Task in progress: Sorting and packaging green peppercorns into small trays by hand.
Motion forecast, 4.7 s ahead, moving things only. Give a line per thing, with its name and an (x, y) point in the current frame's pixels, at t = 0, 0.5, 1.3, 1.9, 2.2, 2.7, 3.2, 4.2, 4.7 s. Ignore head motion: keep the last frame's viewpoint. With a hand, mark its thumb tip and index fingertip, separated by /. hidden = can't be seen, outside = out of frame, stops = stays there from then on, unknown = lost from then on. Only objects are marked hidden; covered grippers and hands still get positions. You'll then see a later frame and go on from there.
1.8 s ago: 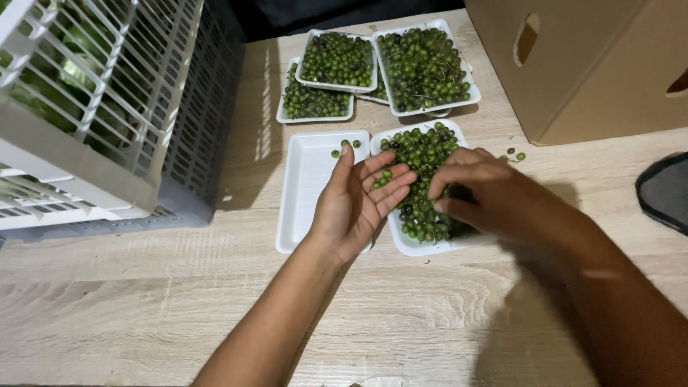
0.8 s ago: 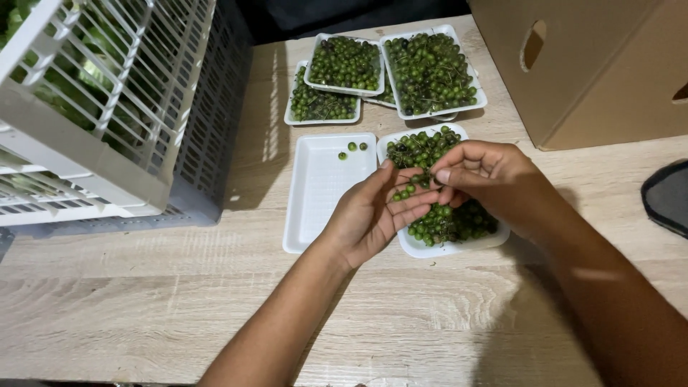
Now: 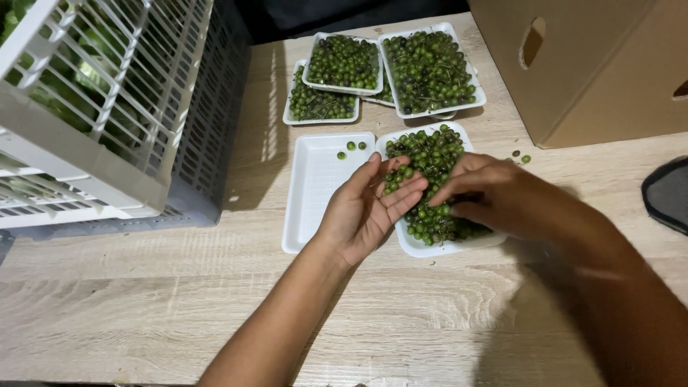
handful of green peppercorns: (397, 178) (401, 181) (408, 188) (412, 197) (415, 196) (407, 197) (404, 196) (388, 182) (394, 186)
left hand: (379, 157)/(405, 160) (383, 158)/(412, 162) (389, 161)/(419, 171) (409, 185)/(421, 177) (415, 189)/(418, 175) (407, 180)/(419, 179) (399, 171)/(414, 179) (387, 167)/(398, 165) (390, 166)/(408, 170)
right hand: (452, 211)/(434, 209) (448, 183)/(439, 179) (437, 186)/(429, 172) (444, 174)/(434, 164) (439, 176)/(432, 166) (437, 194)/(428, 177) (433, 186)/(415, 172) (445, 199)/(439, 188) (439, 184)/(435, 175)

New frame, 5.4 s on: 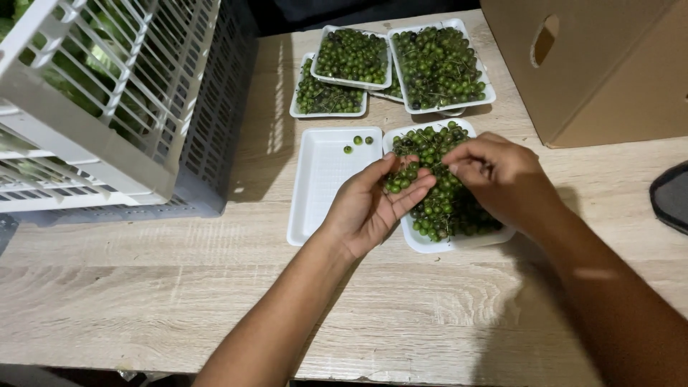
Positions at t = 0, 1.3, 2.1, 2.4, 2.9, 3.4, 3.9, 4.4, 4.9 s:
handful of green peppercorns: (400, 177) (396, 176) (409, 190) (405, 190) (341, 146) (314, 147) (319, 151) (340, 167) (345, 164)
left hand: (393, 157)/(418, 161) (389, 155)/(412, 159) (405, 168)/(426, 177) (403, 165)/(415, 173) (334, 126)/(350, 122) (307, 125)/(322, 126) (310, 125)/(328, 126) (312, 128)/(331, 126) (325, 130)/(322, 121)
right hand: (455, 172)/(450, 164) (450, 174)/(443, 170) (432, 185)/(425, 168) (425, 188)/(413, 181) (445, 169)/(432, 164) (449, 159)/(434, 153) (449, 160)/(435, 155) (460, 154)/(445, 150) (491, 133)/(478, 131)

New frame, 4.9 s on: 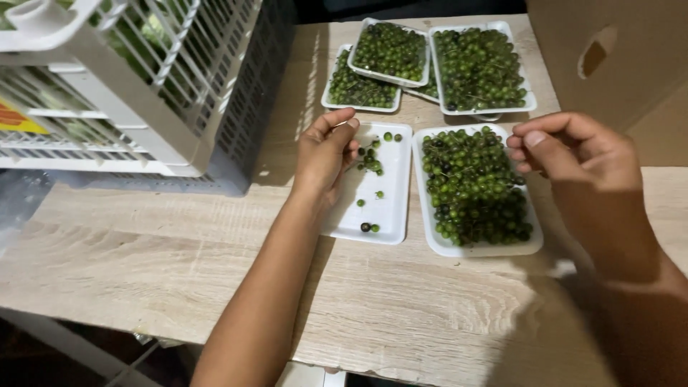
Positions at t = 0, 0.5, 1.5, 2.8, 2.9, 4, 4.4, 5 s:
small handful of green peppercorns: hidden hidden hidden hidden hidden (411, 188) (398, 175) (402, 179)
left hand: (355, 124)/(352, 114) (356, 112)/(367, 132) (365, 117)/(378, 136) (430, 170)/(430, 186) (437, 174)/(440, 188) (413, 152)/(447, 162) (378, 132)/(422, 138) (384, 134)/(428, 143)
right hand: (530, 142)/(516, 139) (527, 152)/(523, 166) (535, 166)/(517, 178) (512, 175)/(509, 180) (511, 179)/(510, 182) (502, 141)/(493, 131) (493, 164)/(483, 149) (476, 173)/(475, 160)

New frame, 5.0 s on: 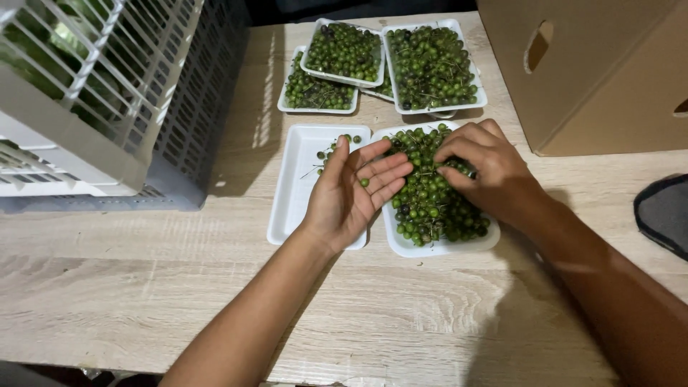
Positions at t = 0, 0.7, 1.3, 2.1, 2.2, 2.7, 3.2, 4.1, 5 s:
small handful of green peppercorns: (364, 183) (371, 188) (380, 194) (362, 171) (363, 172) (366, 177) (379, 188) (390, 198) (390, 199)
left hand: (341, 139)/(388, 144) (360, 144)/(405, 155) (372, 149)/(418, 166) (335, 136)/(383, 143) (336, 136)/(383, 143) (340, 138)/(386, 145) (368, 149)/(408, 164) (387, 160)/(423, 175) (390, 160)/(427, 176)
right hand: (438, 171)/(436, 159) (449, 151)/(432, 141) (432, 178)/(429, 159) (445, 177)/(441, 168) (444, 184)/(441, 179) (441, 190)/(437, 181) (437, 180)/(428, 163) (423, 188)/(414, 175) (425, 189)/(417, 181)

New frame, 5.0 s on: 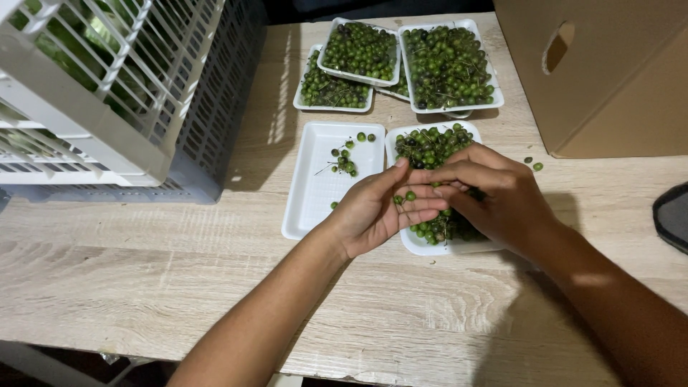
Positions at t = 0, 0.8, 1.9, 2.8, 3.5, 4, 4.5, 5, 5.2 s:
small handful of green peppercorns: (404, 198) (407, 197) (385, 184) (389, 188) (396, 198) (391, 193) (403, 206) (404, 211) (402, 213)
left hand: (405, 159)/(442, 175) (403, 156)/(441, 173) (364, 143)/(407, 153) (371, 142)/(415, 157) (409, 167)/(427, 176) (401, 164)/(420, 164) (421, 180)/(439, 192) (424, 186)/(439, 184) (427, 197)/(435, 182)
right hand: (440, 188)/(432, 179) (445, 186)/(429, 160) (455, 207)/(448, 196) (451, 186)/(443, 170) (470, 161)/(455, 155) (474, 153)/(457, 149) (472, 155)/(457, 153) (481, 160)/(471, 158) (478, 164)/(466, 166)

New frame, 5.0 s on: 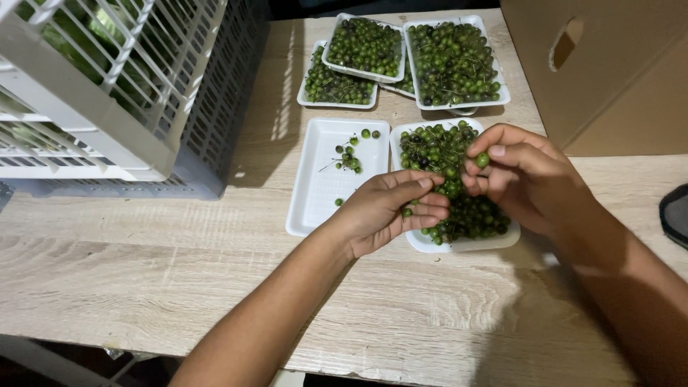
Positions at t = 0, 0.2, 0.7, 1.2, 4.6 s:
small handful of green peppercorns: (409, 207) (406, 210) (406, 206) (398, 202) (330, 135)
single green peppercorn: (482, 160) (477, 166) (463, 170) (479, 163) hidden
left hand: (429, 183)/(444, 181) (432, 193)/(439, 179) (430, 180)/(436, 184) (422, 172)/(425, 173) (301, 100)/(338, 105)
right hand: (487, 157)/(476, 154) (484, 161)/(472, 162) (448, 190)/(445, 175) (461, 175)/(459, 167) (466, 167)/(464, 180)

